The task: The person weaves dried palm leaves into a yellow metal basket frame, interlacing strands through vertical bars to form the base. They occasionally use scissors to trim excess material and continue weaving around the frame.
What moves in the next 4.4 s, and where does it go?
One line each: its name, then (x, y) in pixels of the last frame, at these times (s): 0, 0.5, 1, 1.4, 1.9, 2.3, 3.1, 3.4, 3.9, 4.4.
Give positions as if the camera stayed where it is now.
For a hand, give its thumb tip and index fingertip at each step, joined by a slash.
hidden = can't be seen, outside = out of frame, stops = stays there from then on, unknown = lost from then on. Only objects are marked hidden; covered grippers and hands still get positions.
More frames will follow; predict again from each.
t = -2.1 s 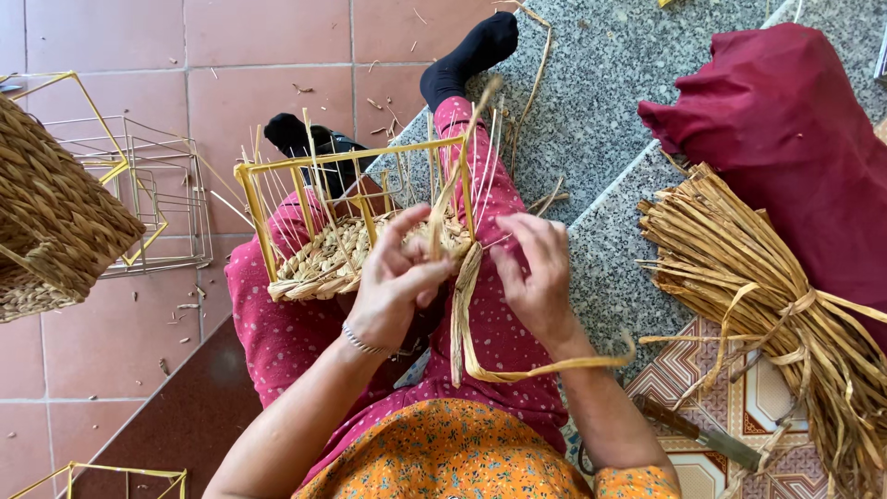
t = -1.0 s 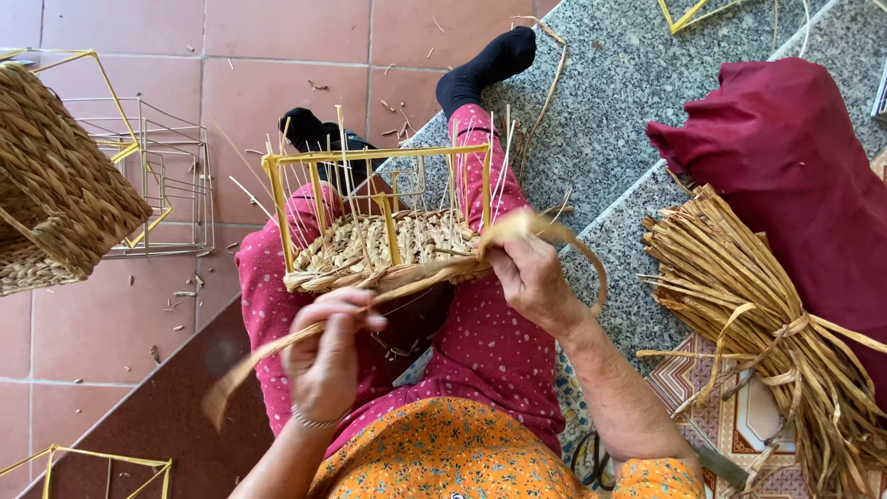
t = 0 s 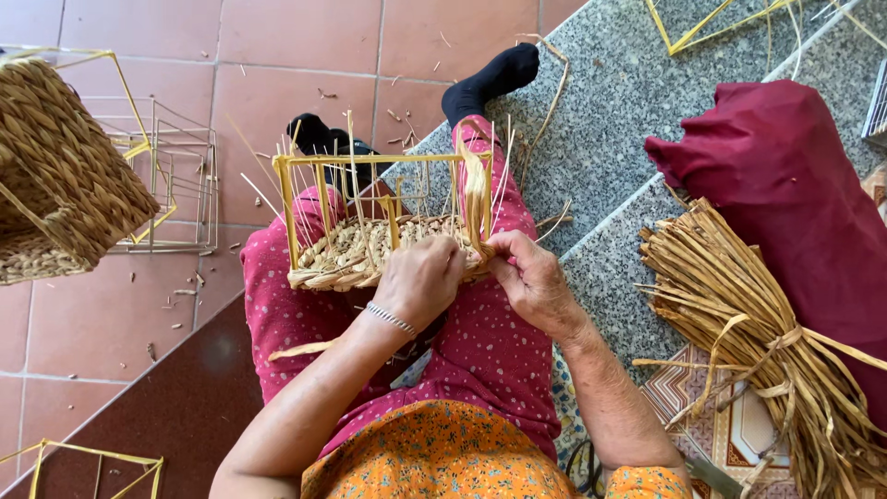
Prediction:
dried palm leaf weaving strand: (474, 194) (466, 186) (469, 141) (376, 262) (292, 290) (278, 320) stops
left hand: (463, 248)/(452, 256) (467, 277)/(460, 279) (418, 248)/(436, 230) (397, 328)/(384, 330) (322, 310)/(367, 274) (454, 310)/(467, 285) (468, 232)/(453, 233) (432, 280)/(442, 276) (416, 270)/(407, 237) (419, 313)/(428, 282)
right hand: (494, 263)/(490, 249) (486, 259)/(484, 245) (475, 278)/(477, 267) (470, 250)/(480, 254) (462, 236)/(470, 223) (468, 246)/(457, 233) (470, 270)/(463, 254) (461, 262)/(455, 242) (454, 275)/(443, 261) (456, 252)/(458, 245)

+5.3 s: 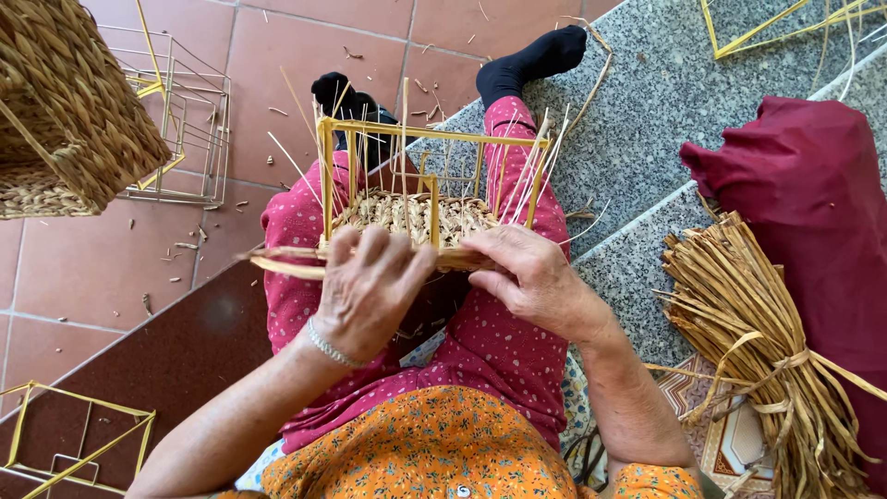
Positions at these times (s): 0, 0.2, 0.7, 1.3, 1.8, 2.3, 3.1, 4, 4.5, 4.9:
dried palm leaf weaving strand: (333, 263) (368, 236) (358, 225) (326, 220) (308, 277) (307, 296) stops
left hand: (412, 265)/(428, 249) (434, 275)/(457, 254) (460, 224)/(457, 227) (399, 252)/(401, 228) (430, 309)/(404, 253) (410, 255)/(418, 224) (422, 226)/(431, 223) (418, 258)/(418, 248) (412, 246)/(401, 221) (418, 282)/(412, 267)
right hand: (476, 272)/(469, 241) (475, 251)/(474, 242) (476, 248)/(479, 239) (460, 257)/(460, 247) (457, 228)/(448, 214) (443, 252)/(444, 237) (439, 238)/(434, 233) (444, 239)/(439, 215) (447, 229)/(435, 216) (438, 237)/(441, 222)

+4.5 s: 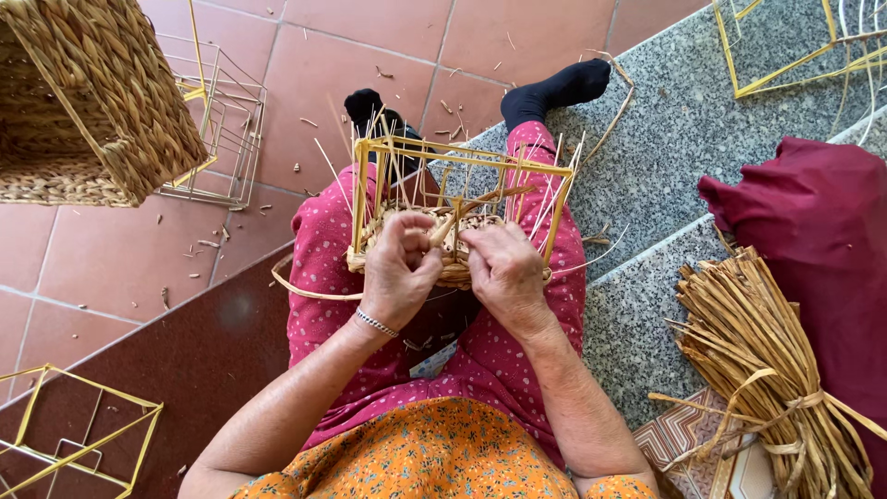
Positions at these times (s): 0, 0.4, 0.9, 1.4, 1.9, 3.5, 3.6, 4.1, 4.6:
long dried palm leaf strand: hidden hidden hidden hidden hidden (662, 263) (610, 278) (448, 304) (235, 259)
left hand: (437, 252)/(428, 227) (442, 287)/(437, 272) (429, 273)/(425, 253) (442, 255)/(426, 252) (444, 277)/(431, 279) (449, 308)/(457, 289) (504, 346)/(515, 315) (296, 272)/(332, 262) unknown
right hand: (473, 239)/(463, 225) (463, 245)/(467, 231) (455, 248)/(462, 239) (461, 238)/(462, 225) (453, 221)/(466, 216) (671, 288)/(675, 288) (626, 295)/(629, 294) (644, 331)/(647, 328) (528, 287)/(532, 280)

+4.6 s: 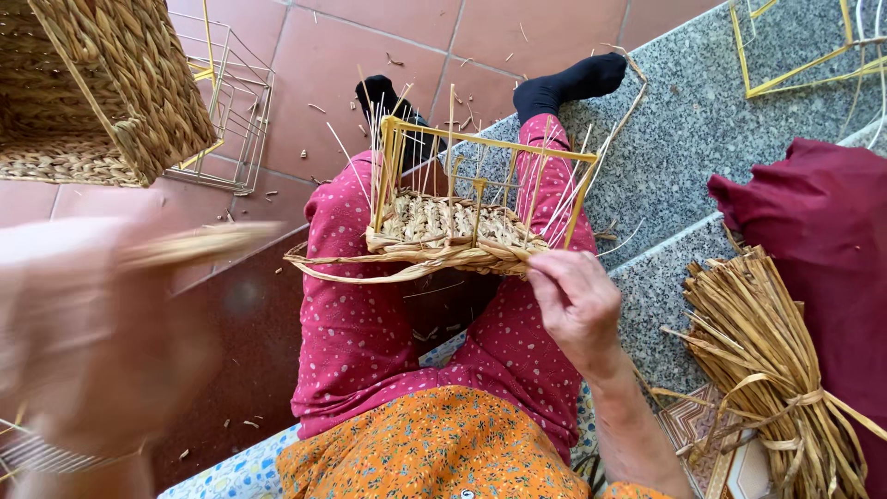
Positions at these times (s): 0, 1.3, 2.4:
long dried palm leaf strand: (236, 238) (293, 221) (359, 167)
right hand: (535, 272)/(539, 265) (463, 254)/(448, 232) (455, 251)/(448, 245)

